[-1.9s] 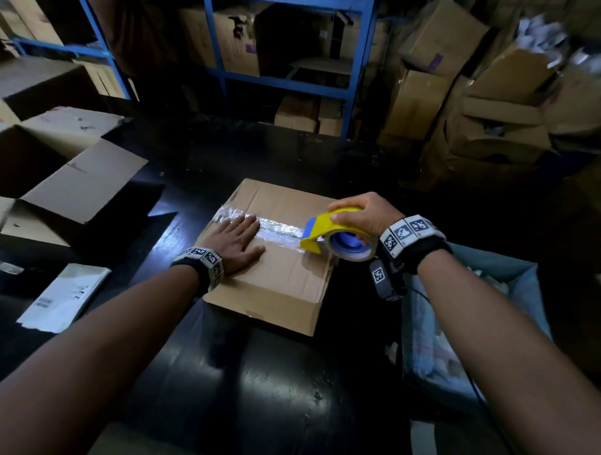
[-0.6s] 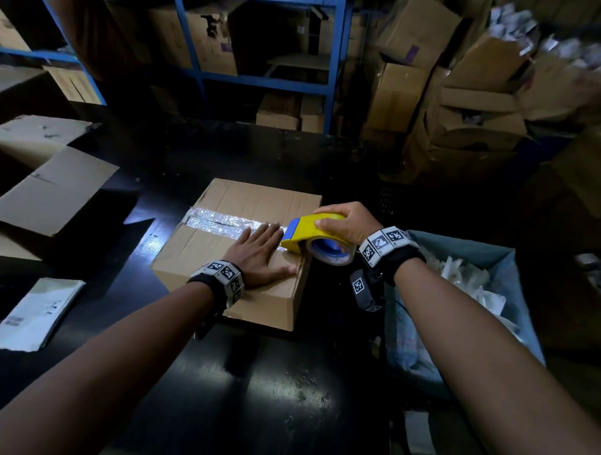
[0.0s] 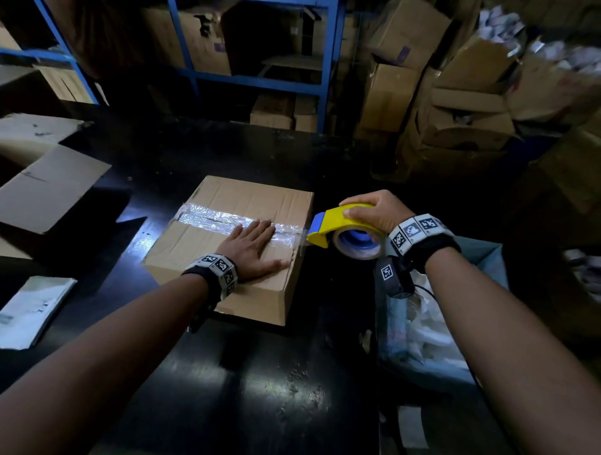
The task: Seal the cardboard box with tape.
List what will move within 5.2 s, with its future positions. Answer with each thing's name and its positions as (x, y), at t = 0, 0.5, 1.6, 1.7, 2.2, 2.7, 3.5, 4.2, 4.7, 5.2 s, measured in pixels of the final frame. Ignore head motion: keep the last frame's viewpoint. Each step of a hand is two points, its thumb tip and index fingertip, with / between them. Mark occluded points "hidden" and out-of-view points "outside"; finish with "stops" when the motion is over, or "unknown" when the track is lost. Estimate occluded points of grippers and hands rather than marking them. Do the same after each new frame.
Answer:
yellow and blue tape dispenser: (345, 231) (348, 245) (348, 241) (346, 243) (332, 256) (339, 258) hidden hidden hidden hidden
left hand: (286, 261)/(275, 224) (293, 259)/(278, 223) (298, 261)/(298, 230) (298, 261)/(298, 230) (298, 260)/(297, 230) (297, 260)/(297, 229) (237, 233)/(240, 218) (202, 221)/(190, 210) (197, 218)/(190, 218) (216, 274)/(220, 233)
right hand: (344, 212)/(340, 206) (341, 228)/(341, 223) (343, 227)/(346, 226) (340, 230)/(344, 228) (321, 254)/(327, 252) (340, 263)/(338, 238) (286, 226)/(290, 211) (286, 228)/(292, 217) (293, 228)/(305, 212) (269, 232)/(280, 214)

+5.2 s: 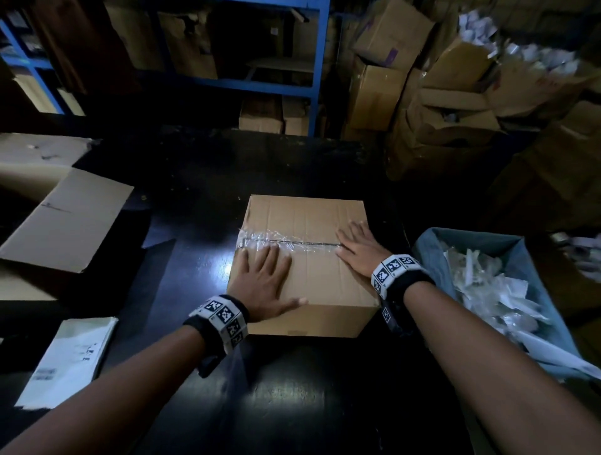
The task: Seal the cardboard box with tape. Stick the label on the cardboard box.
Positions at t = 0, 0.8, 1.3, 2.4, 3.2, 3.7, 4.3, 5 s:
taped cardboard box: (303, 263) (293, 263) (293, 269) stops
white shipping label: (69, 362) (69, 362) (69, 362) (69, 362) (92, 363) (85, 315) (193, 179) (231, 141)
left hand: (305, 299)/(288, 254) (240, 242)/(233, 225) (258, 251)/(245, 230) outside outside outside (147, 185)/(153, 185) (208, 173)/(211, 169)
right hand: (336, 248)/(338, 228) (334, 255)/(335, 253) (338, 262)/(354, 242) (123, 350)/(125, 363) (98, 360)/(107, 357) (85, 301)/(95, 306) (216, 175)/(228, 129) (263, 192)/(260, 195)

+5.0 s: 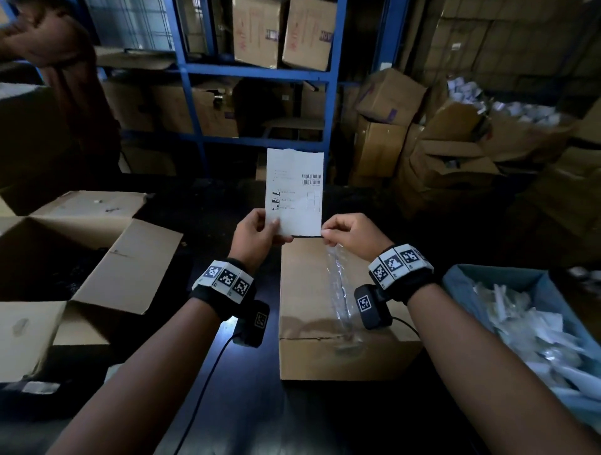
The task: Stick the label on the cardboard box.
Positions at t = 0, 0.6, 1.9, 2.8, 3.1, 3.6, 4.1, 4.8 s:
white shipping label: (294, 192) (288, 197) (286, 237) (300, 267) (304, 252) (305, 257) (306, 262) (287, 273)
left hand: (278, 219)/(278, 216) (271, 222)/(272, 220) (252, 230)/(258, 219) (278, 231)/(279, 233) (269, 231)/(269, 237) (261, 237)/(265, 242) (263, 245)/(267, 249) (270, 238)/(275, 241)
right hand: (323, 234)/(320, 236) (313, 240)/(312, 239) (319, 212)/(314, 205) (297, 225)/(290, 224) (299, 219)/(304, 205) (300, 222)/(296, 219) (299, 228)/(294, 224) (283, 241)/(277, 238)

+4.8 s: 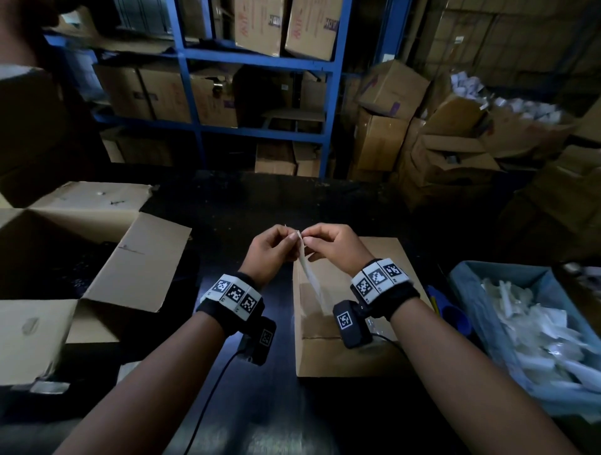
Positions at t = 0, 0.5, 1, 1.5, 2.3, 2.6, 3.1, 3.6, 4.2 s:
white shipping label: (311, 272) (309, 274) (304, 260) (307, 236) (323, 232) (344, 240) (317, 247) (317, 231) (324, 245)
white label backing paper: hidden hidden hidden (278, 237) (256, 282) (249, 308) (257, 288) (268, 324) (268, 324)
left hand: (295, 236)/(300, 240) (296, 240)/(300, 242) (289, 238)/(295, 243) (259, 250)/(264, 254) (211, 306)/(217, 310) (237, 295)/(230, 302) (259, 269)/(250, 276) (309, 263)/(296, 253) (304, 248)/(301, 251)
right hand: (308, 239)/(301, 236) (306, 239)/(302, 238) (311, 232)/(307, 234) (339, 212)/(335, 214) (362, 210)/(356, 212) (349, 216)/(345, 219) (331, 218)/(327, 221) (331, 214)/(326, 217) (347, 221)/(346, 218)

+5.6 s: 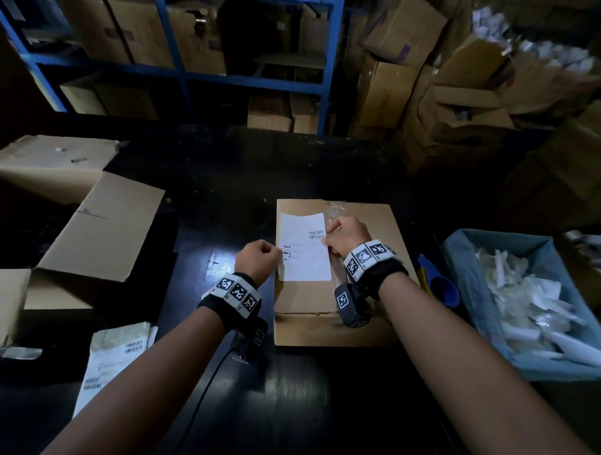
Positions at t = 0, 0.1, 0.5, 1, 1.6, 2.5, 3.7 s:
left hand: (277, 250)/(277, 256) (277, 249)/(277, 256) (282, 250)/(276, 254) (295, 247)/(299, 228) (288, 232)/(291, 214) (284, 277)/(276, 246) (290, 266)/(288, 229)
right hand: (326, 241)/(328, 235) (326, 241)/(327, 236) (325, 244)/(326, 239) (317, 237)/(306, 226) (311, 256)/(310, 231) (303, 252)/(297, 233) (309, 261)/(308, 224)

